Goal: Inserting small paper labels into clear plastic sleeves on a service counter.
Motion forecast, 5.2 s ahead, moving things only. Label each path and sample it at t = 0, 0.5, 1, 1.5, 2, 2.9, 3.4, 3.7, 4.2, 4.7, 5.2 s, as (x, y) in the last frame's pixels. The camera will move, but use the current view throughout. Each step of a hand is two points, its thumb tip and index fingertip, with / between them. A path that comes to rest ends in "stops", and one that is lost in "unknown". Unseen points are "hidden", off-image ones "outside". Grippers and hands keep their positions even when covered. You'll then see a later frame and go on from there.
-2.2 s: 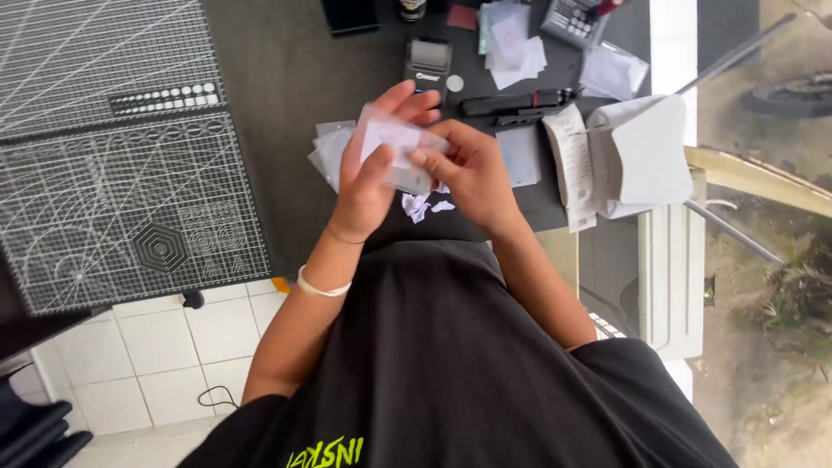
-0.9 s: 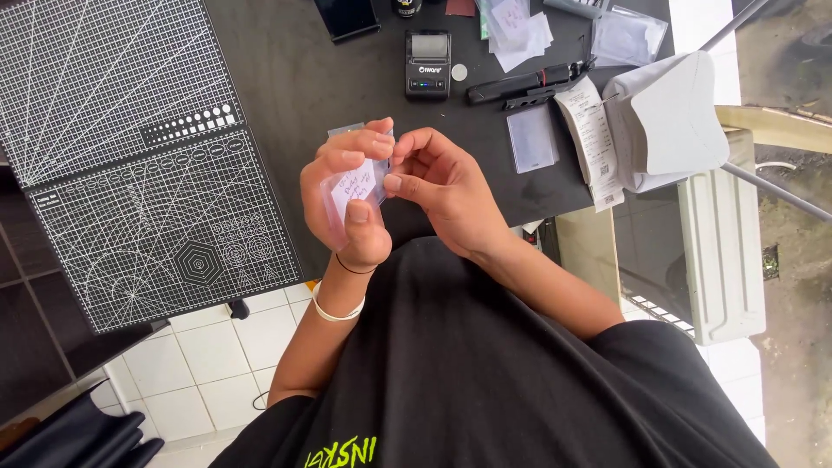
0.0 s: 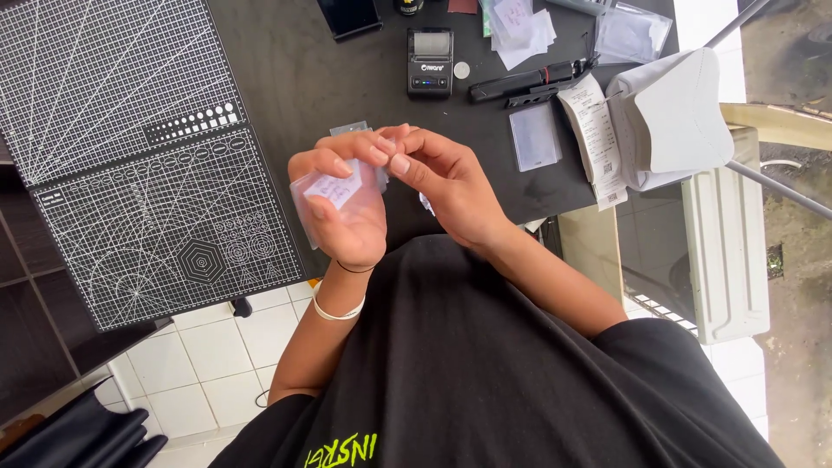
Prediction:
clear plastic sleeve: (335, 198) (330, 179) (329, 164) (315, 157) (323, 163) (341, 165) (326, 165) (321, 164) (335, 169) (340, 171) (334, 163)
small white paper label: (334, 187) (316, 173) (317, 162) (307, 148) (311, 151) (317, 148) (315, 157) (300, 147) (322, 162) (337, 195) (458, 173)
left hand: (308, 202)/(349, 173) (271, 183)/(314, 159) (262, 158)/(332, 142) (282, 141)/(342, 132) (299, 133)/(305, 130) (331, 142)/(324, 126) (282, 136)/(295, 117) (284, 135)/(347, 129) (319, 144)/(316, 131) (277, 145)/(309, 146) (328, 139)/(321, 125)
right hand: (386, 156)/(388, 160) (385, 167)/(368, 155) (358, 199)/(337, 152) (347, 198)/(332, 147) (333, 222)/(330, 164) (346, 221)/(338, 152) (345, 211)/(330, 154) (329, 214)/(319, 159) (329, 204)/(323, 149) (346, 213)/(330, 190) (472, 175)/(457, 170)

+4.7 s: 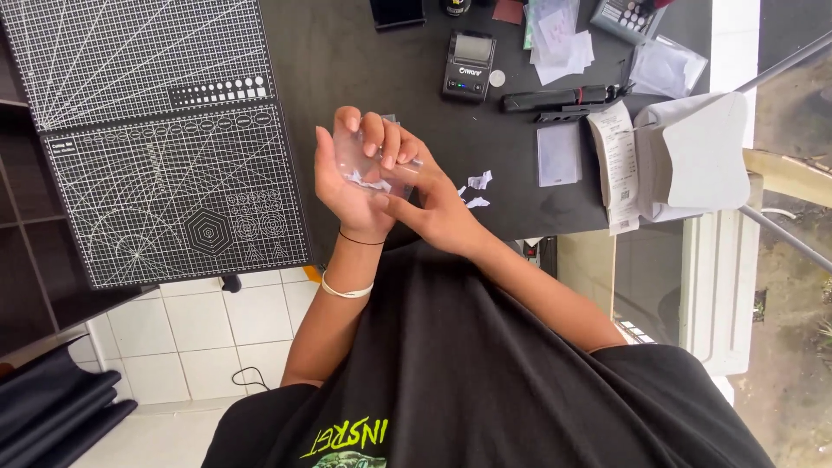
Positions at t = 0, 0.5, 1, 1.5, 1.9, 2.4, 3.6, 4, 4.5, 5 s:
clear plastic sleeve: (374, 159) (360, 149) (377, 150) (377, 150) hidden hidden hidden hidden hidden hidden
clear plastic sleeve: (555, 29) (555, 29) (567, 18) (503, 63) (473, 132) (424, 145) (401, 157) (374, 154) (386, 154) (348, 147)
small white paper label: (369, 182) (482, 177) (483, 178) (483, 178) hidden hidden hidden hidden hidden hidden
small white paper label: hidden hidden hidden (486, 87) (442, 152) (409, 150) (381, 166) (377, 162) (389, 180) (464, 152)
left hand: (320, 124)/(352, 129) (359, 124)/(354, 109) (355, 147)/(337, 129) (439, 176)/(407, 116) (477, 188)/(459, 119) (397, 164)/(394, 94) (416, 169)/(344, 88) (360, 131)/(345, 81) (344, 115)/(377, 125) (332, 116)/(356, 106)
right hand: (376, 201)/(363, 176) (495, 181)/(482, 174) (536, 48)/(580, 14) (482, 133)/(513, 72) (494, 156)/(480, 136) (454, 159)/(447, 159) (460, 190)/(426, 170) (405, 195)/(398, 160) (384, 205)/(372, 172) (465, 163)/(472, 161)

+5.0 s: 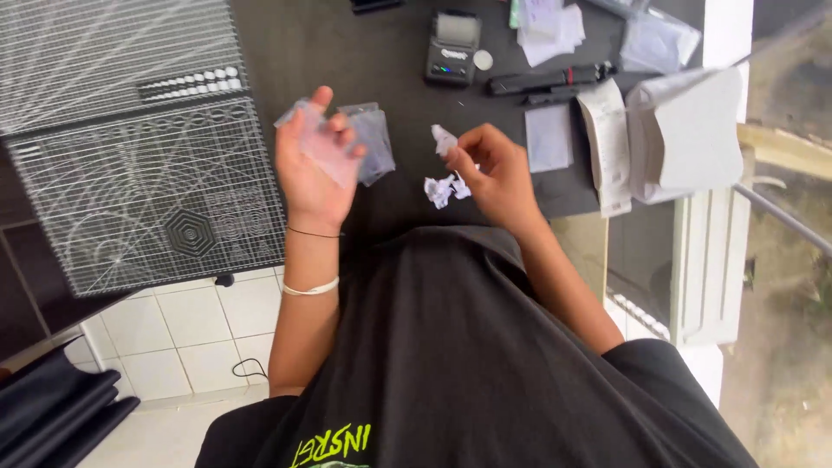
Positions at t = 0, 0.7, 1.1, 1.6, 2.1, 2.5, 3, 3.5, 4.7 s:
clear plastic sleeve: (318, 143) (356, 136) (356, 136) hidden hidden hidden hidden hidden hidden
clear plastic sleeve: (541, 16) outside (493, 37) (388, 164) (417, 192) (416, 196) (411, 194) (410, 187) (402, 204)
small white paper label: (445, 140) (458, 171) (458, 171) hidden hidden hidden hidden hidden hidden
small white paper label: hidden hidden (497, 52) (377, 164) (381, 196) (380, 198) (377, 196) (376, 193) (361, 192)
left hand: (300, 109)/(326, 96) (380, 148)/(329, 115) (410, 151)/(379, 102) (369, 157)/(364, 134) (403, 184)/(398, 169) (403, 186)/(399, 169) (400, 181)/(397, 164) (400, 179)/(397, 162) (348, 195)/(384, 173)
right hand: (446, 152)/(453, 149) (516, 19)/outside (485, 79)/(517, 24) (438, 153)/(436, 126) (407, 171)/(419, 140) (408, 172)/(419, 140) (407, 172)/(416, 138) (407, 170)/(416, 137) (394, 170)/(397, 164)

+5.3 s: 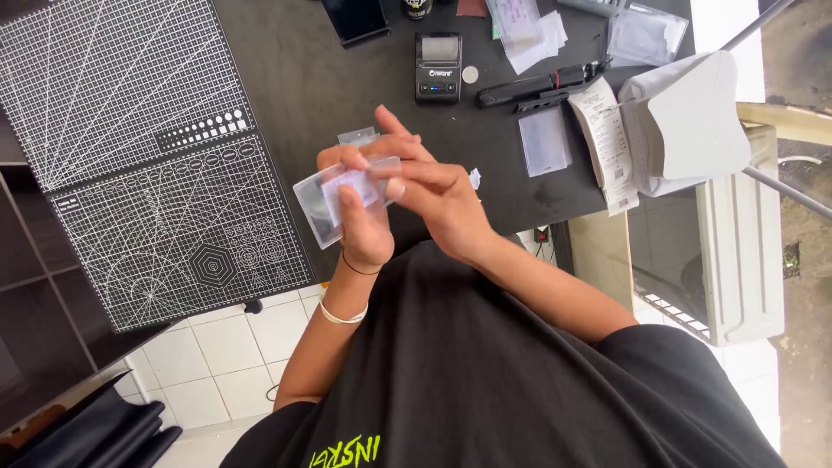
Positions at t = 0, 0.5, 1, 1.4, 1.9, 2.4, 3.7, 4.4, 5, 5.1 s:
clear plastic sleeve: (345, 199) (353, 188) (331, 176) (342, 165) (340, 177) (324, 179) (340, 159) hidden hidden hidden
clear plastic sleeve: (519, 23) (519, 23) (519, 23) (519, 23) (519, 23) (519, 23) (517, 14) (382, 160) (365, 207) (368, 206)
small white paper label: (350, 194) (345, 188) (331, 178) (352, 175) (324, 189) (340, 204) (440, 175) hidden hidden hidden
small white paper label: hidden hidden hidden hidden hidden hidden (517, 18) (393, 156) (379, 190) (379, 189)
left hand: (342, 186)/(363, 162) (270, 172)/(307, 149) (314, 154)/(320, 119) (344, 150)/(354, 147) (294, 139)/(325, 151) (277, 149)/(310, 147) (347, 175)/(336, 159) (375, 160)/(352, 122) (384, 184)/(377, 169) (385, 186)/(379, 170)
right hand: (387, 164)/(373, 163) (402, 179)/(375, 185) (358, 203)/(341, 170) (378, 210)/(340, 155) (354, 221)/(335, 184) (358, 207)/(352, 197) (506, 53)/(533, 5) (436, 165)/(428, 154) (408, 183)/(420, 166) (407, 183)/(420, 164)

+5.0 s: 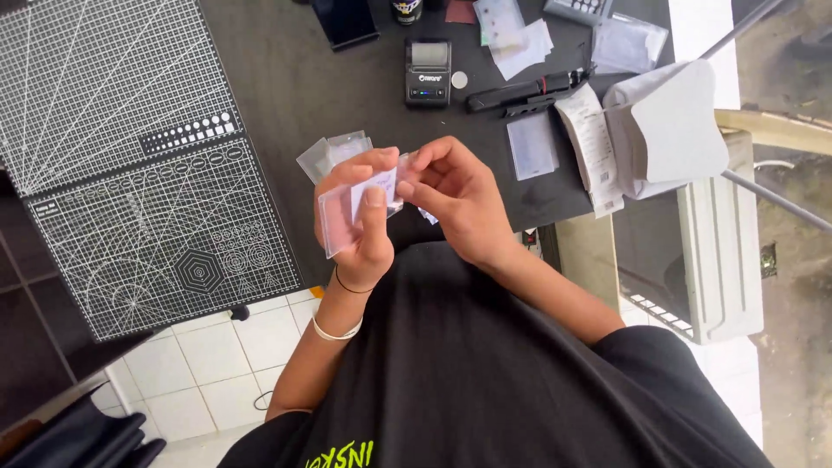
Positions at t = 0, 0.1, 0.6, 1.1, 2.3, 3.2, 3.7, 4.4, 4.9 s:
clear plastic sleeve: (360, 208) (363, 208) (365, 207) (366, 208) (324, 205) (340, 196) (293, 169) (348, 166) (348, 166)
small white paper label: (372, 192) (372, 192) (374, 191) (374, 192) (340, 194) (362, 203) (439, 165) (448, 186) (448, 186)
left hand: (377, 187)/(370, 171) (379, 188)/(372, 173) (378, 188)/(376, 176) (381, 187)/(377, 174) (318, 190)/(343, 184) (331, 178)/(322, 170) (282, 152)/(285, 125) (336, 165)/(314, 152) (344, 180)/(339, 174)
right hand: (401, 186)/(412, 169) (399, 186)/(413, 168) (396, 184)/(410, 164) (396, 184)/(408, 165) (377, 201)/(377, 183) (357, 219)/(337, 196) (430, 170)/(434, 172) (453, 173)/(459, 171) (460, 157)/(452, 139)

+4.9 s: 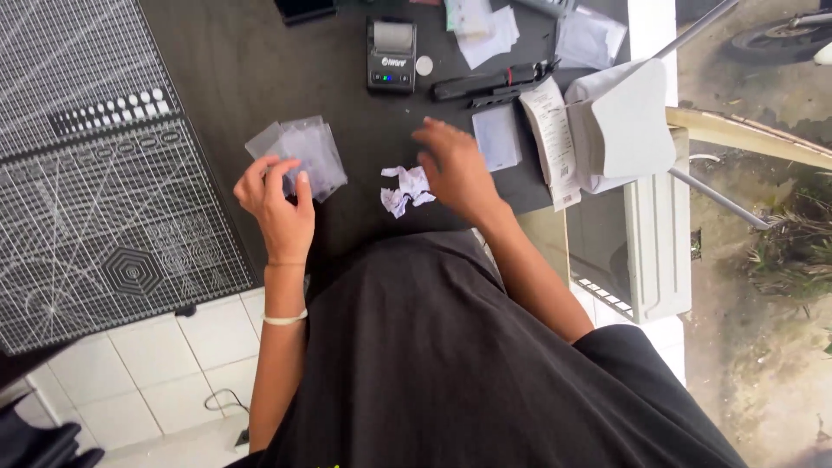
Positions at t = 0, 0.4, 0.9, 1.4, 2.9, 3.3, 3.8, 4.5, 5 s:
clear plastic sleeve with printed marks: (469, 16) outside (438, 49) (428, 119) (357, 239) (331, 229) (269, 194) (192, 177) (249, 163)
clear plastic sleeve with label: hidden hidden (435, 51) (364, 140) stops
small white paper label: hidden hidden hidden (416, 106) (335, 210) (322, 199) (303, 174) (385, 179) (393, 188)
left hand: (302, 171)/(296, 165) (301, 178)/(304, 171) (366, 148)/(361, 122) (357, 122)/(357, 133) (336, 196)/(333, 184) (311, 188)/(321, 168) (236, 148)/(314, 157) (205, 141)/(264, 135) (257, 146)/(250, 119)
right hand: (426, 149)/(418, 130) (453, 26)/outside (433, 98)/(442, 64) (415, 153)/(429, 122) (369, 188)/(376, 181) (375, 183)/(361, 173) (333, 214)/(324, 194) (386, 186)/(388, 176) (386, 193)/(379, 176)

